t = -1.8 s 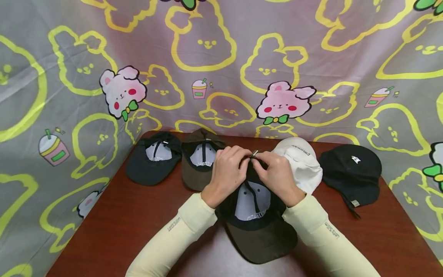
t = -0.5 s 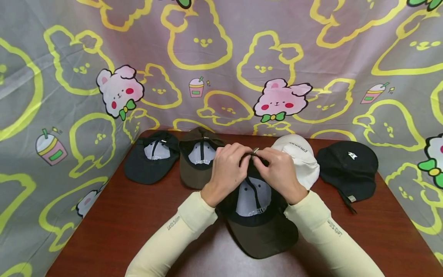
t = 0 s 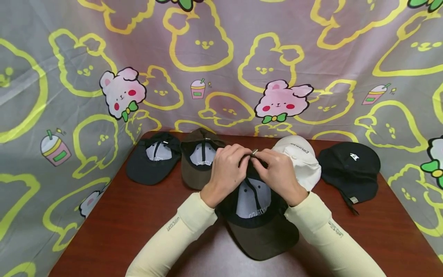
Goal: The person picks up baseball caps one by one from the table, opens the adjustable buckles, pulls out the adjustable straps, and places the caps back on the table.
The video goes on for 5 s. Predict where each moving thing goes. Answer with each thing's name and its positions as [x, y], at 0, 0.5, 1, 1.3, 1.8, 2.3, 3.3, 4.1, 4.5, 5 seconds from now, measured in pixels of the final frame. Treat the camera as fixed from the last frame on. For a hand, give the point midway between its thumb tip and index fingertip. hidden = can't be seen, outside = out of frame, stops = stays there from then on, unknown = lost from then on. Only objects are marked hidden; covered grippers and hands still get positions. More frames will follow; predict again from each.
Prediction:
dark brown baseball cap: [258, 208] [260, 206] [258, 207] [257, 208] [259, 207] [256, 210] [261, 211] [259, 173] [251, 165] [245, 159]
left hand: [250, 153] [249, 152] [248, 153] [250, 154] [246, 157] [245, 166] [241, 157] [209, 155] [205, 156] [199, 161]
right hand: [252, 159] [258, 154] [256, 158] [254, 156] [256, 156] [248, 159] [252, 162] [261, 129] unknown

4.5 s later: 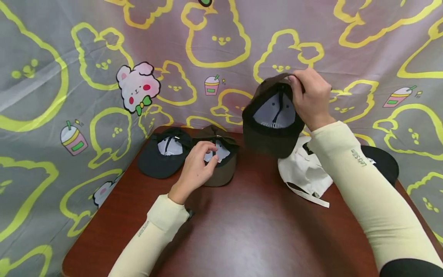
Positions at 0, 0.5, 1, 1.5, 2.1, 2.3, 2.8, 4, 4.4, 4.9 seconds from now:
dark brown baseball cap: [264, 165] [256, 159] [258, 163] stops
olive brown baseball cap: [217, 155] [217, 155] [217, 155] [217, 155] [217, 155] [217, 155] [217, 155] [215, 154] [214, 156] [207, 152]
left hand: [217, 154] [211, 158] [211, 159] [210, 158] [208, 161] [209, 161] [208, 152] [221, 139] [216, 135] [207, 117]

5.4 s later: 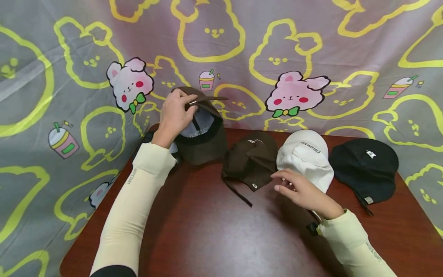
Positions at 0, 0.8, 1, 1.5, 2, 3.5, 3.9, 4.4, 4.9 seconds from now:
olive brown baseball cap: [198, 129] [237, 158] [243, 159] [259, 175] [262, 173] [265, 165] [262, 163] [265, 170] [267, 166]
left hand: [196, 100] [235, 122] [248, 126] [265, 142] [264, 140] [268, 121] [272, 119] [272, 120] [272, 133]
right hand: [273, 184] [266, 156] [265, 146] [266, 142] [268, 142] [277, 130] [275, 131] stops

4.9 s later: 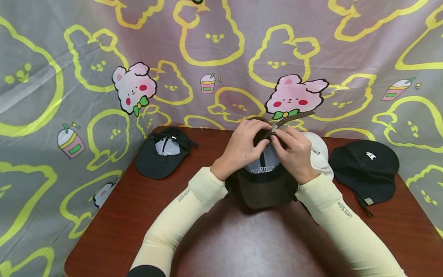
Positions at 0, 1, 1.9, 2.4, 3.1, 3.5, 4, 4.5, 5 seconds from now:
olive brown baseball cap: [265, 165] [259, 166] [259, 166] [259, 168] [258, 171] [257, 172] [256, 175] [255, 179] [254, 181]

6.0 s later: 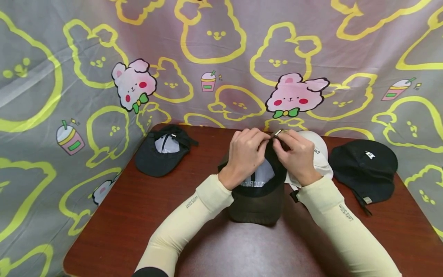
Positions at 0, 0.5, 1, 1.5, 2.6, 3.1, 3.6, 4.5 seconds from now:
olive brown baseball cap: [254, 180] [254, 181] [254, 181] [255, 181] [253, 182] [217, 163] [216, 155] [215, 145]
left hand: [269, 138] [269, 138] [269, 138] [261, 135] [266, 143] [227, 122] unknown
right hand: [274, 138] [273, 139] [273, 139] [277, 138] [274, 147] [291, 157] [294, 164] [293, 171]

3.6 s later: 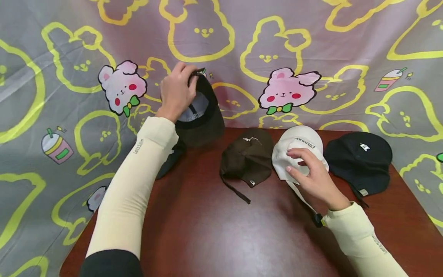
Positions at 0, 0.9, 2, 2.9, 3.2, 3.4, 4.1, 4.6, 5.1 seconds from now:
olive brown baseball cap: [210, 155] [209, 144] [205, 148] stops
dark navy baseball cap: [166, 158] [166, 158] [166, 158] [157, 151] [154, 151] [153, 151] [146, 170] [143, 161] [147, 125]
right hand: [288, 162] [288, 169] [279, 175] [278, 178] [280, 180] [279, 180] [276, 183] [275, 183] [280, 179]

